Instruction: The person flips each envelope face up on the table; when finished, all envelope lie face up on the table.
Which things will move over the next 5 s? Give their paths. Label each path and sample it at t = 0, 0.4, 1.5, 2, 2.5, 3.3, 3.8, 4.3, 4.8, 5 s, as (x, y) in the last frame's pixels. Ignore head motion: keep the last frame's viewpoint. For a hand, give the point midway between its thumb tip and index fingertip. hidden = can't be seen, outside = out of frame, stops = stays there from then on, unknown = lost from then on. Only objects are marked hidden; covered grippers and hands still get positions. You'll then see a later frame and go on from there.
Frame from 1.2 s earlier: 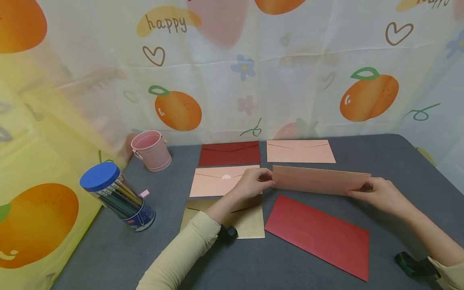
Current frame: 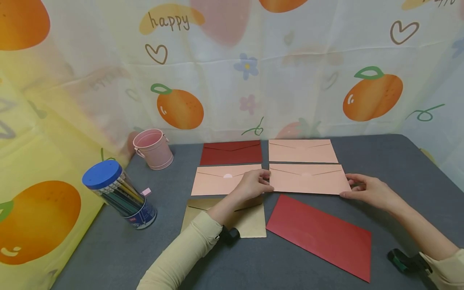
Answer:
large red envelope: (322, 236) (322, 236) (322, 236) (322, 236) (322, 236) (322, 234) (322, 234) (325, 228) (326, 220) (326, 214)
left hand: (268, 181) (269, 183) (274, 188) (283, 208) (284, 219) (283, 220) (283, 225) (286, 225) (290, 216) (291, 210)
right hand: (337, 184) (336, 185) (341, 186) (339, 201) (335, 234) (332, 245) (333, 245) (339, 241) (350, 232) (352, 222)

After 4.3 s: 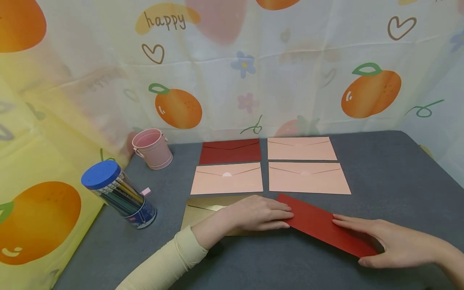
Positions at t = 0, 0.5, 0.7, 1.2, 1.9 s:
large red envelope: (324, 226) (324, 217) (324, 212) (319, 214) (316, 218)
left hand: (285, 222) (288, 213) (289, 207) (284, 196) (275, 201)
right hand: (338, 238) (348, 228) (350, 219) (339, 201) (327, 200)

